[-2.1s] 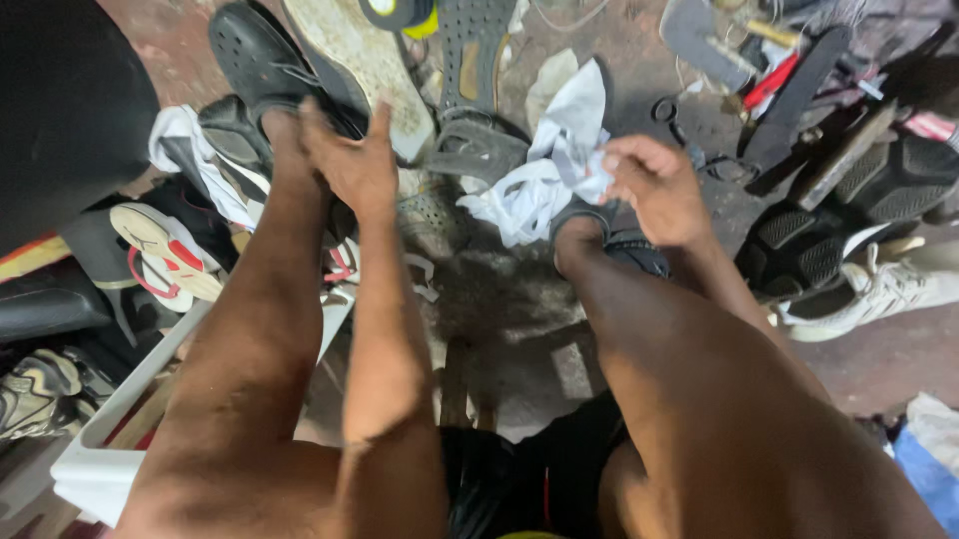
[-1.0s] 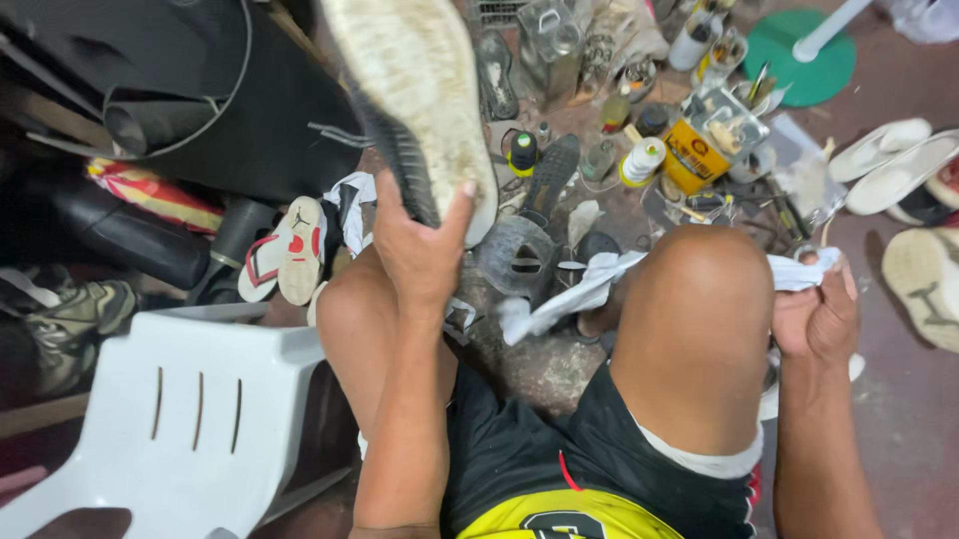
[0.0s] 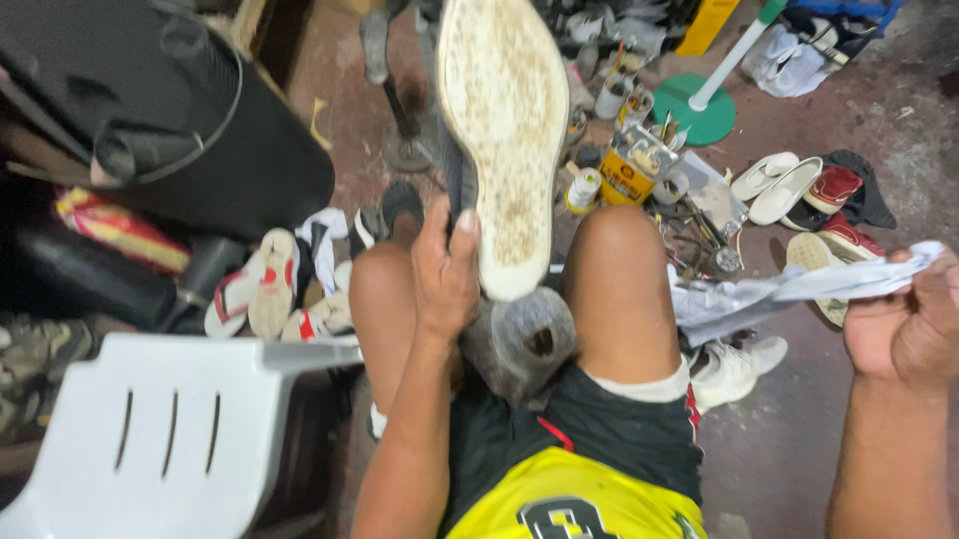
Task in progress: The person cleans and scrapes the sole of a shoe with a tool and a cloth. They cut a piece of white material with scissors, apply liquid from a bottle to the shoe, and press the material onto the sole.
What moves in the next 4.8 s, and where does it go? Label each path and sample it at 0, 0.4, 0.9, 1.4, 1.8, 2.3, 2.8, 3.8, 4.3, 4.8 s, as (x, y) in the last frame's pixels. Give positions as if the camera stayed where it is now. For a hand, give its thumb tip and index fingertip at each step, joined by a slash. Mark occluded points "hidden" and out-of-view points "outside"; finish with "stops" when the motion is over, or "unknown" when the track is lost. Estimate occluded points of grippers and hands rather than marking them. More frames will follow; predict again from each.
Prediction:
black sneaker with white midsole and peeling gray outsole: (502, 150) (486, 182) (496, 182) (550, 170) (553, 179) (600, 175) (554, 170) (575, 160) (579, 170) (579, 173)
white cloth rag: (787, 289) (731, 296) (682, 286) (641, 279) (619, 266) (730, 274) (709, 317) (587, 264) (622, 233) (625, 267)
left hand: (468, 217)/(475, 200) (455, 235)/(470, 222) (504, 245)/(483, 218) (553, 211)/(513, 177) (557, 206)/(526, 168) (605, 233)/(589, 191) (577, 256)/(570, 208) (584, 201)/(552, 167) (582, 203)/(554, 170) (578, 203)/(547, 166)
right hand: (919, 280)/(923, 290) (847, 255)/(843, 261) (756, 248)/(750, 247) (653, 271)/(651, 252) (586, 307)/(592, 299) (762, 267)/(765, 258) (730, 299)/(728, 261) (591, 273)/(587, 257) (577, 277)/(575, 263) (599, 328)/(588, 317)

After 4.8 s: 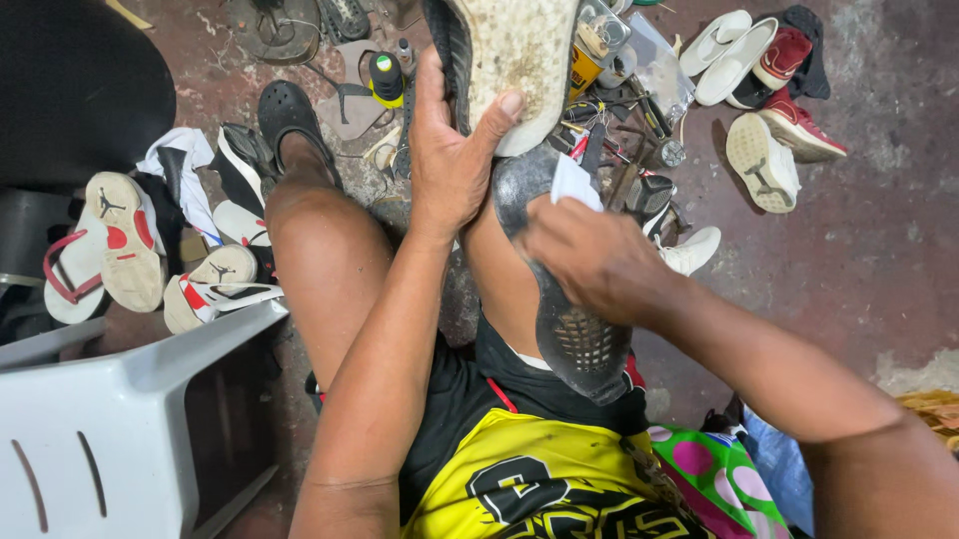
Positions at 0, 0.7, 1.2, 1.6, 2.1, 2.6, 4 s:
black sneaker with white midsole and peeling gray outsole: (514, 52) (506, 52) (464, 46) (444, 40) (451, 67) (440, 66) (450, 64)
white cloth rag: (574, 184) (501, 180) (561, 160) (553, 220) (534, 195) (554, 195) (514, 145)
left hand: (517, 99)/(471, 40) (515, 105)/(467, 50) (471, 105)/(420, 44) (454, 95)/(399, 35) (475, 110)/(406, 59) (460, 81)/(369, 39) (474, 105)/(399, 51)
right hand: (543, 261)/(529, 250) (506, 193)/(502, 179) (539, 154)/(537, 135) (553, 234)/(553, 224) (542, 211)/(543, 194) (548, 207)/(546, 180) (511, 148)/(515, 136)

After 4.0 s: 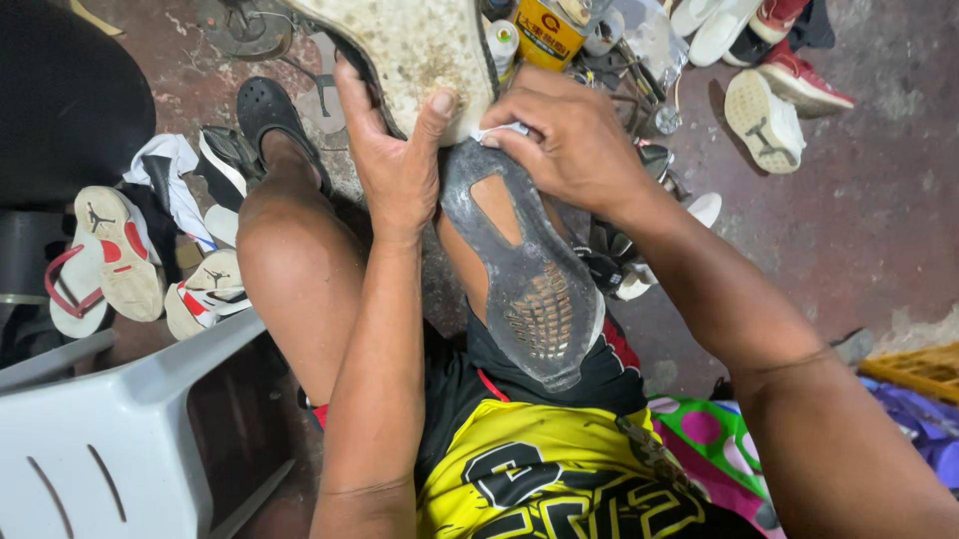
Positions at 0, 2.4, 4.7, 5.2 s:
black sneaker with white midsole and peeling gray outsole: (423, 52) hidden hidden (239, 148)
white cloth rag: (494, 133) (505, 237) (608, 228) (561, 189)
right hand: (491, 137)/(495, 124) (519, 243)/(518, 230) (631, 210)/(636, 205) (574, 192)/(572, 168)

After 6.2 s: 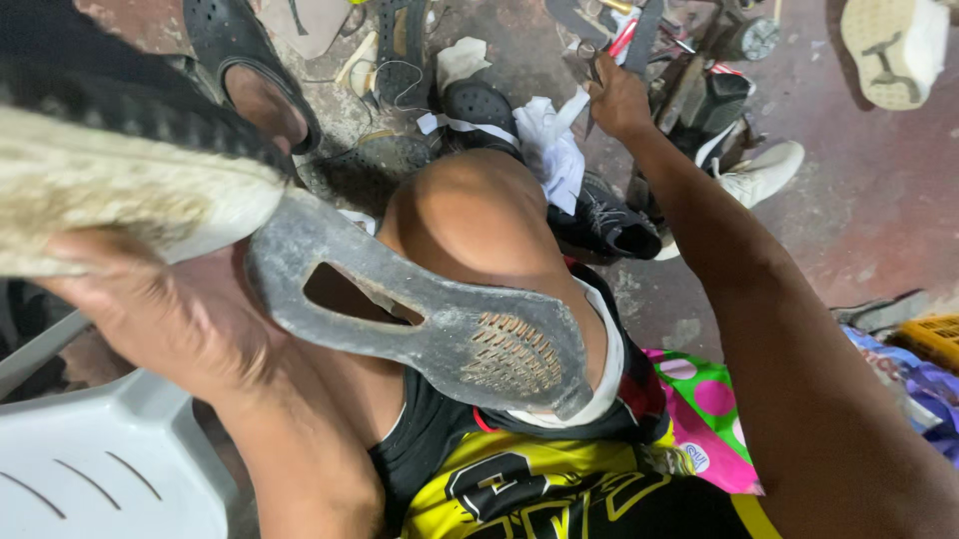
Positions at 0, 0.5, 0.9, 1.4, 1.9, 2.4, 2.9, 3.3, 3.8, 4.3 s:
black sneaker with white midsole and peeling gray outsole: (112, 172) (210, 128) (223, 165) (334, 166) (343, 168) (346, 161) (347, 156) (344, 171) stops
dark metal scissors: (593, 72) (702, 48) (557, 203) (501, 176) (488, 181) (514, 210) (457, 155) (489, 173) (527, 219) (468, 142)
left hand: (82, 257)/(44, 205) (282, 204)/(111, 127) (304, 239)/(144, 139) (430, 238)/(235, 150) (434, 236)/(258, 148) (429, 220)/(252, 145) (415, 208)/(253, 154) (409, 215)/(246, 154) (399, 212)/(238, 162) (404, 219)/(241, 166)
right hand: (586, 85)/(596, 62) (710, 130)/(728, 120) (573, 375)/(584, 344) (517, 328)/(533, 289) (517, 328)/(528, 286) (546, 348)/(562, 318) (494, 306)/(498, 256) (518, 321)/(519, 274) (546, 351)/(562, 318) (486, 302)/(474, 243)

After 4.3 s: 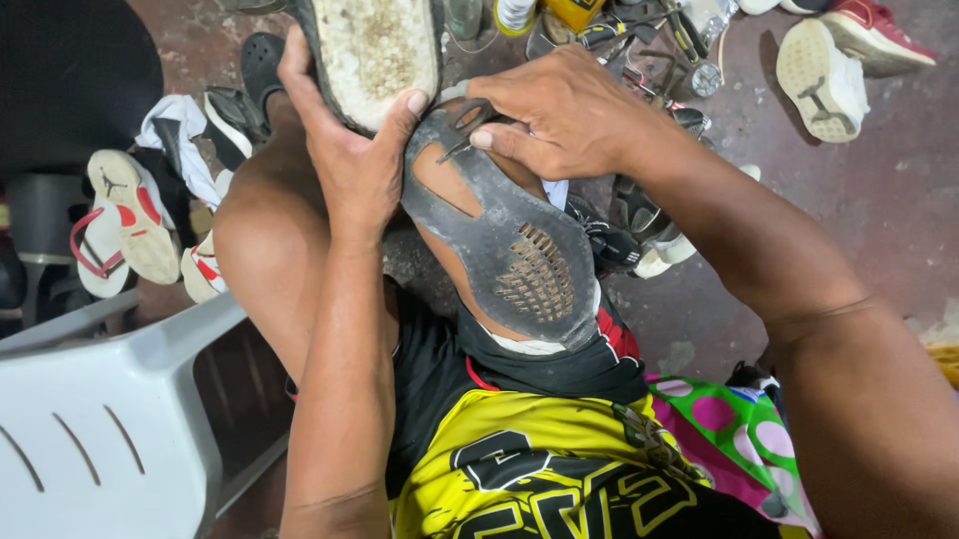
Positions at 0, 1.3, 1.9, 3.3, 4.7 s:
black sneaker with white midsole and peeling gray outsole: (375, 52) (361, 68) (347, 72) (328, 33) (287, 56)
dark metal scissors: (468, 124) (507, 176) (530, 201) (497, 139) (530, 186)
left hand: (419, 99)/(306, 39) (407, 96)/(296, 40) (399, 94)/(284, 41) (341, 30)/outside (325, 62)/(221, 17)
right hand: (482, 143)/(473, 101) (515, 196)/(521, 168) (532, 215)/(538, 193) (509, 163)/(515, 134) (535, 198)/(538, 185)

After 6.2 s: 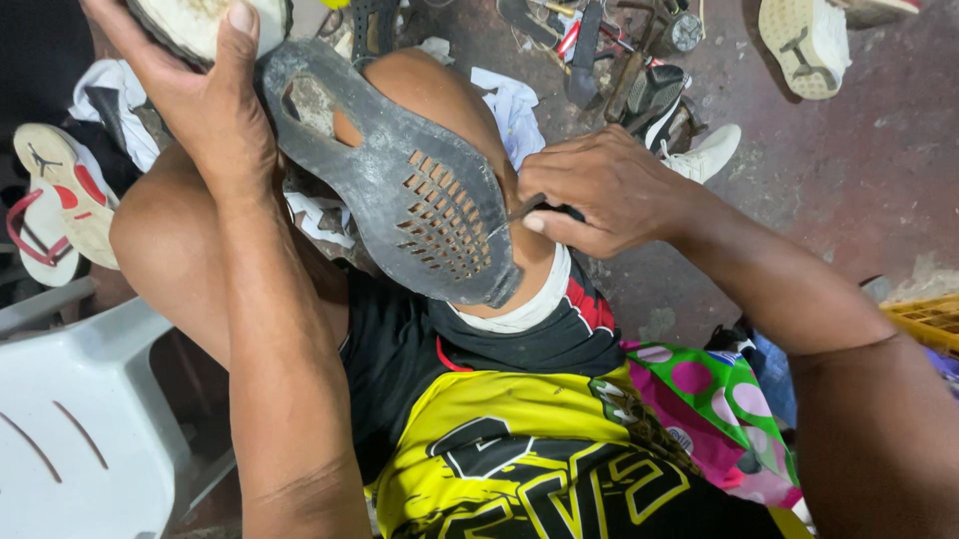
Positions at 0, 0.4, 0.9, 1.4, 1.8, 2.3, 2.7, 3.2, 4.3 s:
black sneaker with white midsole and peeling gray outsole: (210, 22) (197, 8) (197, 21) (186, 11) (202, 20) (216, 17) (211, 20) (224, 26) (222, 14)
dark metal scissors: (524, 210) (513, 136) (520, 136) (537, 127) (496, 114) (466, 136) (470, 117) (481, 155) (499, 154)
left hand: (249, 39)/outside (251, 44)/outside (249, 41)/outside (242, 38)/outside (254, 41)/outside (266, 39)/outside (267, 45)/outside stops
right hand: (543, 216)/(542, 191) (491, 189)/(505, 134) (511, 170)/(501, 140) (522, 166)/(505, 147) (503, 135)/(510, 111) (484, 147)/(492, 125) (479, 137)/(489, 115) (493, 162)/(497, 140) (500, 164)/(502, 145)

